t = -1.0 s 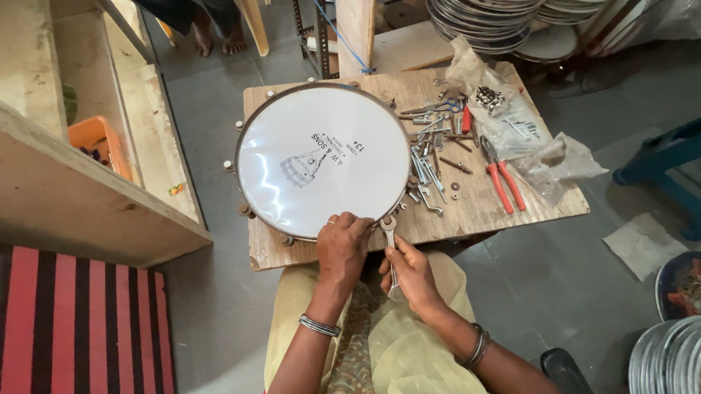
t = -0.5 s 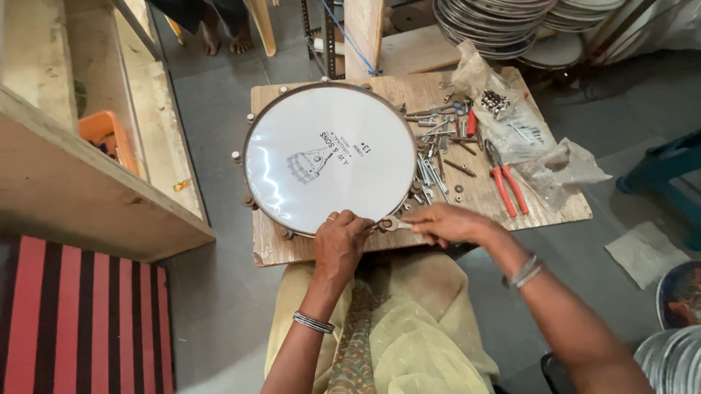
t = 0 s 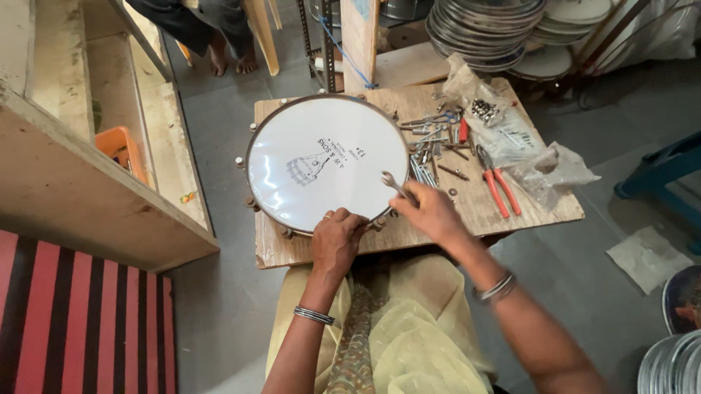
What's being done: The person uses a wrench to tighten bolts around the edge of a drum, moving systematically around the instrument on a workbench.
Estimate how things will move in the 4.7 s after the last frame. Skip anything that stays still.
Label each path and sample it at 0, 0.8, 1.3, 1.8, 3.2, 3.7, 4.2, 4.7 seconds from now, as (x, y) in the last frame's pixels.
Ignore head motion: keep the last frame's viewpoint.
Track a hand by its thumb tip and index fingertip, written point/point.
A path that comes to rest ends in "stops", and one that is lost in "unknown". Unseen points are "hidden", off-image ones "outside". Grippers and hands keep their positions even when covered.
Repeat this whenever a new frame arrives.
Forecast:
silver open-end wrench: (407, 197) (392, 220) (392, 220) (390, 222) stops
right hand: (391, 202)/(399, 202) (379, 225)/(383, 209) stops

